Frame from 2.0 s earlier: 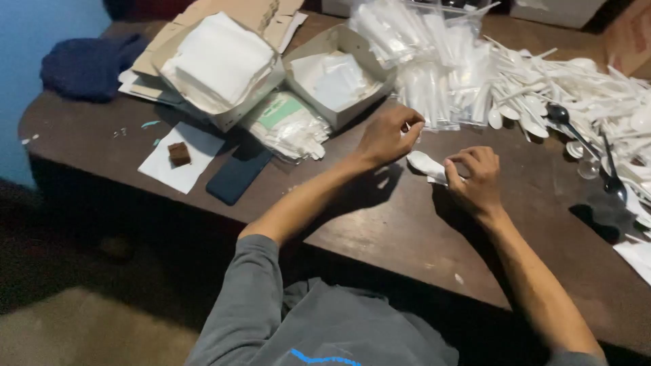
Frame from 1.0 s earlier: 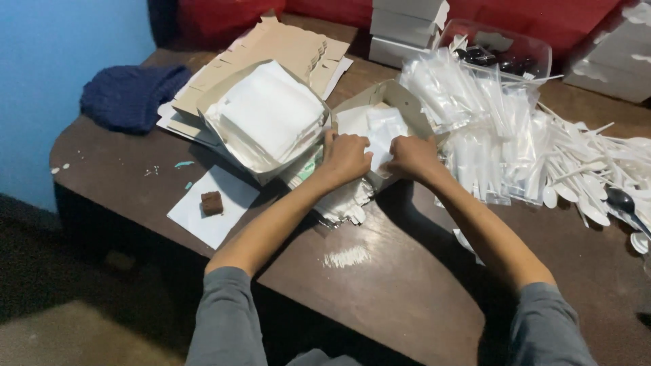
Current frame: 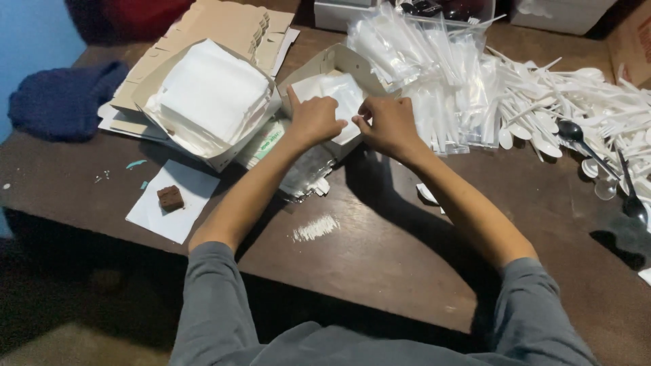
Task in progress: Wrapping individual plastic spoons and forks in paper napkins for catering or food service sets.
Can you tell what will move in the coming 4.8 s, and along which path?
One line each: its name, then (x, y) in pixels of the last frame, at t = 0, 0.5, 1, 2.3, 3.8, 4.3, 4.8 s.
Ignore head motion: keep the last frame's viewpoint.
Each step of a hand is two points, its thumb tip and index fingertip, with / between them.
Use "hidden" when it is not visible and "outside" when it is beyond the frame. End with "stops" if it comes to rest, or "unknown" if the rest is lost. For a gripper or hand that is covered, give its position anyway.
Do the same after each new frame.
clear plastic sleeve: (348, 107) (348, 111) (361, 82) (449, 178) (454, 180) stops
left hand: (342, 120)/(334, 109) (344, 115)/(344, 111) (353, 70)/(341, 38) (428, 137)/(422, 130) (305, 170)/(305, 160) (303, 166)/(306, 158) (335, 163)/(339, 152)
right hand: (357, 119)/(359, 113) (358, 123)/(356, 119) (388, 105)/(382, 96) (492, 163)/(504, 158) (312, 193)/(319, 182) (333, 174)/(330, 172) (355, 179)/(356, 172)

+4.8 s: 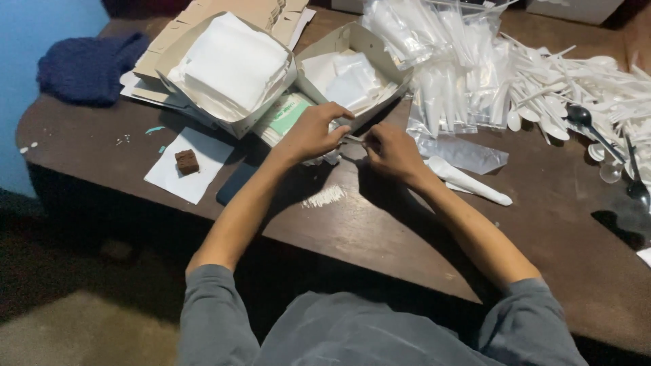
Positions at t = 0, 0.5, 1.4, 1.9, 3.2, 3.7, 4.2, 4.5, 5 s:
paper-wrapped toothpick: hidden hidden hidden hidden hidden hidden (414, 141) (497, 172) (510, 200)
left hand: (348, 128)/(353, 117) (329, 140)/(335, 128) (314, 139)/(320, 132) (316, 134)/(323, 123) (314, 117)/(312, 110) (318, 127)/(316, 120) (393, 147)/(397, 129) (442, 169)/(443, 165) (440, 195)/(436, 189)
right hand: (366, 147)/(367, 141) (327, 141)/(330, 139) (333, 150)/(341, 146) (336, 142)/(334, 135) (328, 151)/(333, 149) (331, 138)/(334, 135) (404, 142)/(402, 138) (462, 172)/(464, 171) (464, 200)/(465, 198)

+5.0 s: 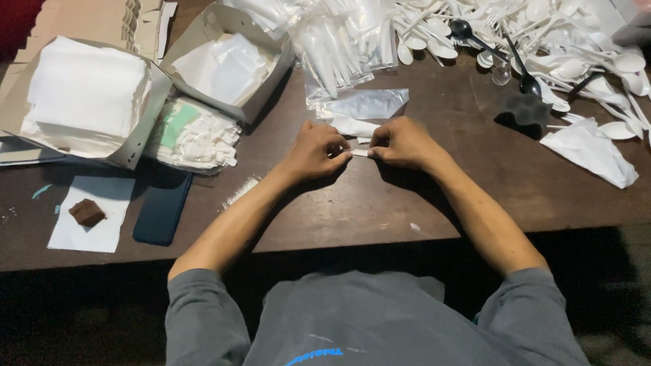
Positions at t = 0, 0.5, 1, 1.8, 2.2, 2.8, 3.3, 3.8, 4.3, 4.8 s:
clear plastic sleeve: (364, 104) (366, 105) (349, 100) (337, 115) (344, 110) (345, 108) (348, 110) stops
left hand: (351, 156)/(346, 151) (356, 155)/(351, 151) (335, 112)/(322, 90) (341, 119)/(336, 104) (342, 119)/(337, 115) (337, 119)/(340, 112) (339, 122)/(336, 110) (340, 124)/(336, 116) (328, 128)/(332, 114) (329, 122)/(326, 107)
right hand: (374, 152)/(374, 150) (396, 114)/(402, 112) (378, 99)/(381, 78) (350, 111)/(348, 112) (348, 114)/(351, 105) (346, 115)/(354, 110) (359, 104)/(369, 110) (352, 106)/(360, 108) (361, 100)/(368, 104) (362, 100)/(369, 106)

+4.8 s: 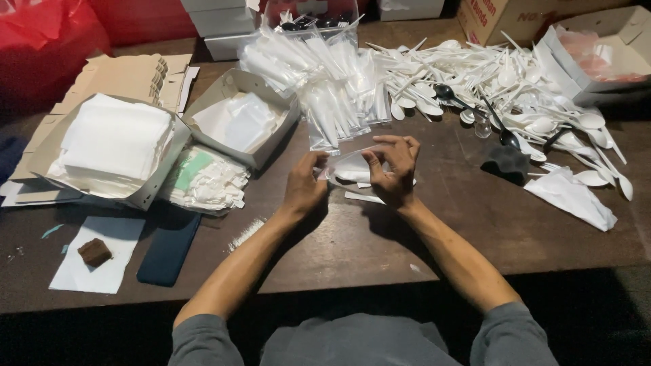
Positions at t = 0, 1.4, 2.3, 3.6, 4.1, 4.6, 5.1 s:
napkin-wrapped plastic spoon: (362, 174) (362, 174) (362, 174) (358, 175) (362, 170) (390, 138) (388, 143)
clear plastic sleeve: (352, 161) (353, 151) (342, 158) (340, 160) (342, 163) (339, 158) (330, 158)
left hand: (332, 170)/(329, 157) (338, 170)/(326, 150) (336, 165)/(326, 147) (332, 157)/(330, 157) (335, 159)/(332, 159) (329, 156)/(327, 154) (324, 155)/(321, 150)
right hand: (362, 151)/(368, 157) (377, 138)/(384, 130) (359, 157)/(359, 153) (360, 175)/(365, 165) (362, 175)/(365, 165) (385, 140)/(402, 133) (401, 142)/(424, 137)

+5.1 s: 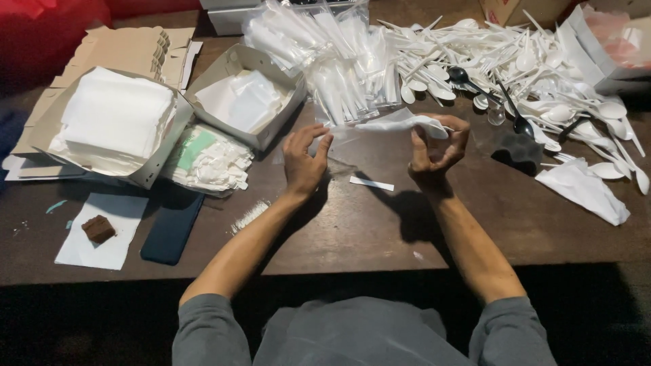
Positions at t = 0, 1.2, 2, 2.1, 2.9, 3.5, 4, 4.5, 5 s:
napkin-wrapped plastic spoon: (403, 124) (364, 146) (361, 150) (360, 150) (356, 152) (342, 155) (348, 154) (353, 143) (349, 149)
clear plastic sleeve: (338, 140) (327, 158) (352, 153) (352, 153) (350, 154) (339, 159) (346, 159) (349, 146) (347, 155)
left hand: (332, 136)/(329, 131) (358, 159)/(358, 152) (355, 161)/(354, 150) (354, 162)/(355, 151) (354, 161)/(354, 148) (344, 141)/(338, 129) (341, 134)/(335, 121) (311, 119)/(315, 124) (327, 129)/(321, 115)
right hand: (413, 125)/(438, 121) (371, 145)/(376, 135) (370, 149)/(372, 141) (370, 152)/(373, 141) (370, 150)/(372, 146) (357, 153)/(367, 123) (354, 155)/(354, 143) (361, 152)/(357, 141) (355, 158)/(354, 146)

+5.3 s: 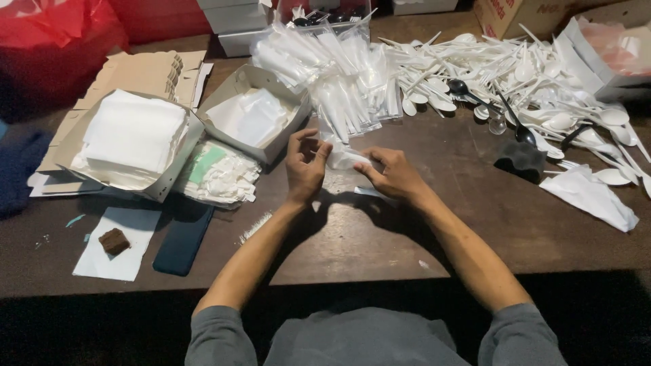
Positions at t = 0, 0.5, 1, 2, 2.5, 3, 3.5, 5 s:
napkin-wrapped plastic spoon: (352, 160) (351, 158) (356, 163) (348, 140) (354, 136) (355, 138) (344, 172) (333, 184)
clear plastic sleeve: (350, 163) (349, 161) (353, 167) (344, 142) (350, 139) (351, 140) (342, 178) (328, 190)
left hand: (331, 142)/(316, 129) (331, 140)/(329, 141) (344, 152)/(340, 152) (308, 132)/(302, 137) (316, 136)/(296, 123) (319, 137)/(297, 129) (329, 145)/(310, 125) (337, 159)/(325, 135)
right hand: (357, 164)/(359, 158) (358, 164)/(364, 163) (359, 169)/(369, 168) (378, 143)/(383, 119) (395, 132)/(404, 110) (405, 126)/(406, 111) (355, 169)/(359, 176) (362, 190)/(363, 180)

